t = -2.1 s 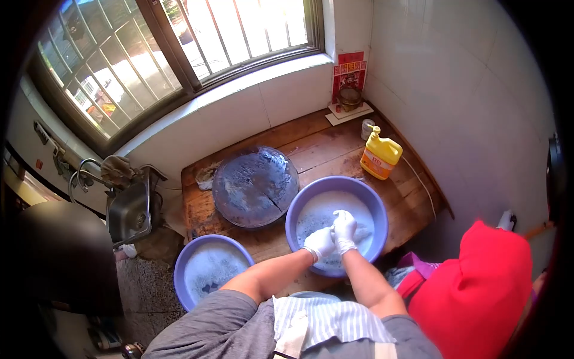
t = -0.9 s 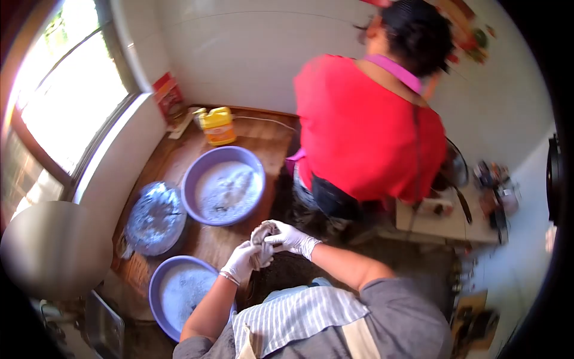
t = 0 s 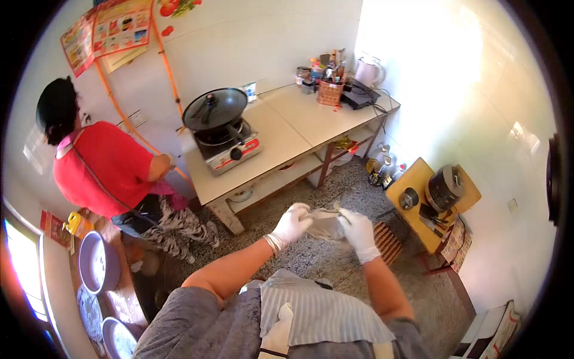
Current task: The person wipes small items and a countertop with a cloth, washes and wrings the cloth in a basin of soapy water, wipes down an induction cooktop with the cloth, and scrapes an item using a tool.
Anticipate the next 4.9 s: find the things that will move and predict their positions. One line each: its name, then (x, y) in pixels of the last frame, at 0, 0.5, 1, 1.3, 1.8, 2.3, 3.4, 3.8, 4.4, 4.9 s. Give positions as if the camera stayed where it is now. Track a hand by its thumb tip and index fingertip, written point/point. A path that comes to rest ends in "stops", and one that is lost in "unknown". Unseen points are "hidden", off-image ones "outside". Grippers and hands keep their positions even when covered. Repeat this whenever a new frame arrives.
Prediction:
grey-white cleaning cloth: (325, 225) (343, 178) (339, 114) (332, 111) (359, 88) (361, 79) (355, 94) (363, 94) (373, 74) (358, 85)
wicker utensil basket: (330, 92) (330, 92) (330, 92) (330, 92) (330, 92) (331, 93) (305, 92) stops
small black rectangular device: hidden hidden hidden hidden (344, 82) (344, 82) (344, 82) (344, 82) (326, 89) (324, 102)
steel wool scourer: hidden hidden hidden hidden (349, 80) (349, 80) (349, 80) (347, 79) (327, 83) (334, 88)
left hand: (309, 222)/(307, 218) (343, 147)/(341, 149) (343, 103)/(352, 107) (337, 107)/(338, 114) (326, 93)/(318, 87) (330, 86)/(323, 75) (341, 90)/(336, 84) (355, 86)/(360, 82) (341, 91)/(341, 91) (338, 105)/(338, 105)
right hand: (340, 218)/(340, 210) (359, 176)/(362, 173) (347, 123)/(342, 119) (337, 107)/(330, 106) (358, 92)/(356, 87) (361, 84)/(362, 78) (364, 98)/(357, 94) (375, 97)/(369, 96) (378, 69)/(374, 70) (364, 91)/(364, 88)

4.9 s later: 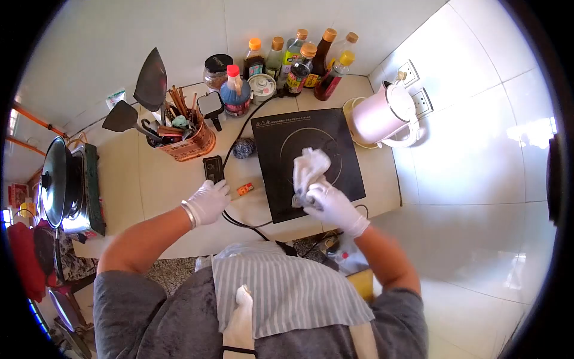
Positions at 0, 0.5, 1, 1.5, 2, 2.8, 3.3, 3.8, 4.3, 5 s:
grey-white cleaning cloth: (309, 175) (297, 202) (272, 164) (264, 159) (290, 111) (253, 148) (312, 131) (319, 117) (366, 170) (353, 145)
black induction cooktop: (308, 162) (307, 163) (309, 160) (309, 148) (303, 152) (307, 155) (303, 158) (296, 158) (305, 166) (303, 164)
left hand: (224, 208)/(230, 201) (277, 240)/(268, 227) (285, 220)/(265, 185) (281, 204)/(271, 197) (281, 207)/(273, 205) (281, 216)/(269, 215) (280, 216)/(267, 218) (279, 217)/(273, 217) (263, 213)/(251, 205) (312, 201)/(311, 174)
right hand: (310, 203)/(315, 195) (307, 214)/(307, 202) (274, 185)/(267, 165) (270, 181)/(264, 165) (284, 123)/(287, 102) (270, 162)/(268, 146) (312, 151)/(318, 137) (330, 113)/(335, 103) (383, 167)/(379, 162) (348, 165)/(351, 151)

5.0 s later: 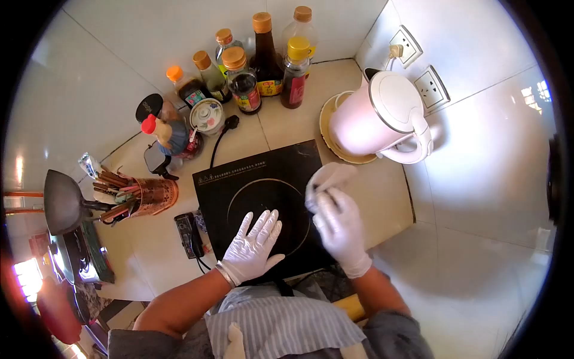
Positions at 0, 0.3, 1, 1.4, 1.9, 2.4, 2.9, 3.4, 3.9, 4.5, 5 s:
grey-white cleaning cloth: (326, 182) (292, 141) (302, 143) (295, 139) (287, 141) (299, 164) (295, 160) (293, 165) (295, 161) (295, 199) (295, 199)
black induction cooktop: (266, 213) (266, 213) hidden hidden (261, 216) (261, 222) (260, 222) (259, 222) stops
right hand: (321, 213)/(323, 193) (293, 148)/(292, 136) (300, 151)/(300, 146) (296, 144)/(298, 142) (290, 149)/(288, 140) (297, 171)/(296, 165) (294, 165)/(301, 160) (289, 164)/(299, 164) (293, 159)/(301, 158) (293, 167)/(294, 158) (291, 146)/(289, 136)

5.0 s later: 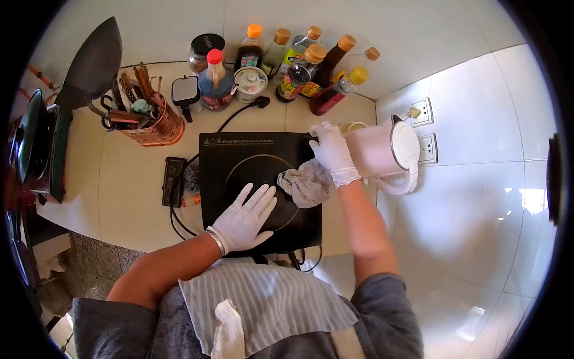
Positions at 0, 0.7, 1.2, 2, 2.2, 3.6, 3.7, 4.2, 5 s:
crumpled brownish tape scrap: hidden hidden hidden hidden hidden (320, 141) (320, 142) (331, 152) (363, 185)
right hand: (313, 142)/(314, 134) (311, 140)/(313, 137) (313, 136)/(315, 134) (315, 135)/(314, 133) (318, 137)/(316, 133) (327, 142)/(327, 141) (327, 144)/(327, 144) (328, 149)/(327, 147) (374, 194)/(376, 196)

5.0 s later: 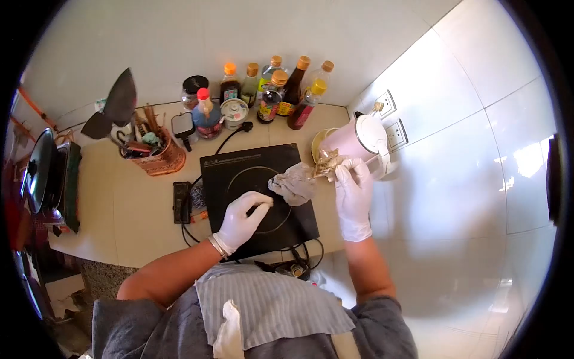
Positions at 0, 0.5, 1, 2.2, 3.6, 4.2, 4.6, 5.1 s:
crumpled brownish tape scrap: (326, 164) (137, 271) (83, 296) hidden hidden hidden hidden hidden
left hand: (267, 209)/(271, 206) (123, 271)/(142, 263) (80, 303)/(80, 291) unknown
right hand: (337, 169)/(339, 171) (162, 299)/(155, 297) (83, 288)/(77, 276) unknown

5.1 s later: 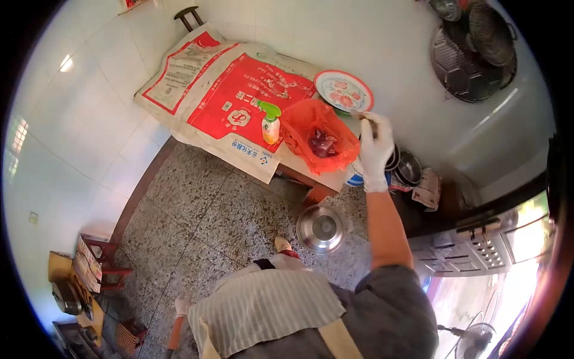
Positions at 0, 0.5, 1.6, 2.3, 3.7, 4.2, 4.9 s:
left hand: (190, 294)/(191, 294) (189, 281)/(191, 284) outside outside unknown
right hand: (361, 127)/(363, 119) (324, 108)/(303, 109) (74, 296)/(80, 300) (83, 352)/(89, 352) unknown

